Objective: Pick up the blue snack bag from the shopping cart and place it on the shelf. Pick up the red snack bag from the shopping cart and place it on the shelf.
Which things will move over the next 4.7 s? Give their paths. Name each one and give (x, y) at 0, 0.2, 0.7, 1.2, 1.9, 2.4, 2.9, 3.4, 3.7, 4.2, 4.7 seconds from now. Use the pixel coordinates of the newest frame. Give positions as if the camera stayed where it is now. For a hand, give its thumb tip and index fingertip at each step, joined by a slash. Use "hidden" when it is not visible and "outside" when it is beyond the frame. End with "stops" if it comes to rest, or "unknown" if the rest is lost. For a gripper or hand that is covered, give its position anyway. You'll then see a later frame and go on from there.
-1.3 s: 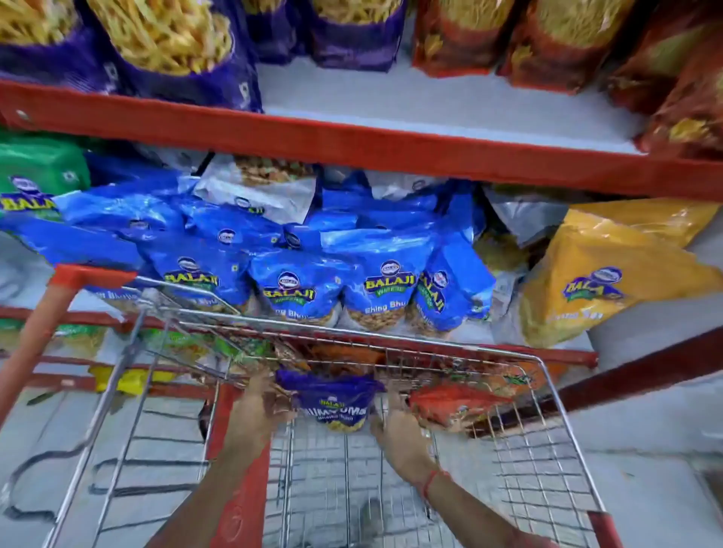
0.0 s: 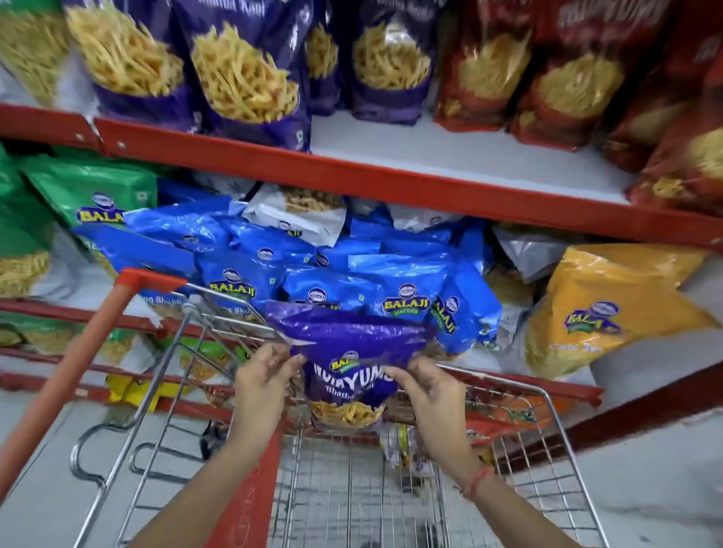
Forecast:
blue-purple Numyums snack bag: (348, 367) (367, 318) (463, 49) (446, 31) (409, 42) (411, 55) (402, 53) stops
red Numyums snack bag: (486, 429) (486, 429) (486, 429) (486, 429) (486, 429) (486, 429) (486, 429) (486, 429) (486, 429) (467, 432) (457, 428)
left hand: (301, 359)/(303, 352) (310, 291)/(305, 292) outside outside (320, 22)/(351, 51) (321, 53)/(357, 92) (299, 70)/(332, 104) (326, 123)/(358, 137) (384, 252)/(406, 270) (431, 457)/(414, 419) (416, 424)/(423, 425)
right hand: (385, 370)/(389, 378) (418, 314)/(431, 335) (569, 0)/(581, 66) outside/(517, 6) (481, 27)/(444, 56) (477, 59)/(444, 94) (471, 61)/(441, 95) (501, 134)/(477, 148) (484, 284)/(475, 298) (510, 456)/(507, 426) (500, 435)/(493, 428)

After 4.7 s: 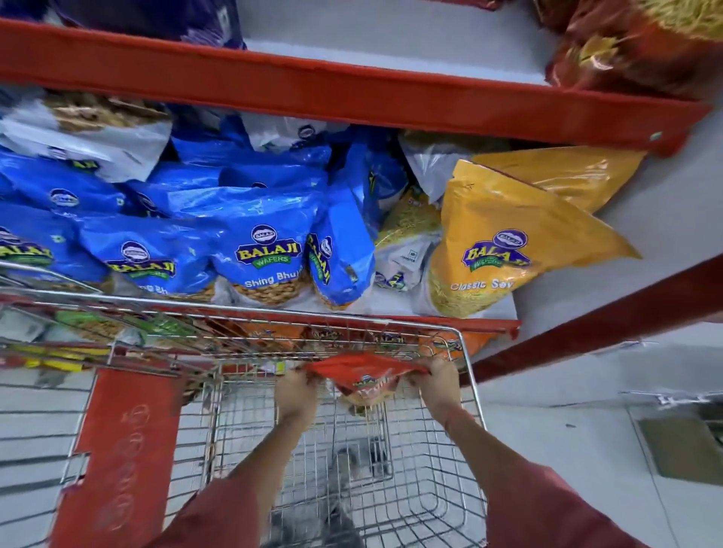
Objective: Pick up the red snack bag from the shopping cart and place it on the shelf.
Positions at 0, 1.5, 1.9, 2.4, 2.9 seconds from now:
red Numyums snack bag: (364, 376) hidden outside outside outside
left hand: (318, 377)/(327, 377) outside outside outside outside
right hand: (413, 376)/(407, 370) outside outside outside outside

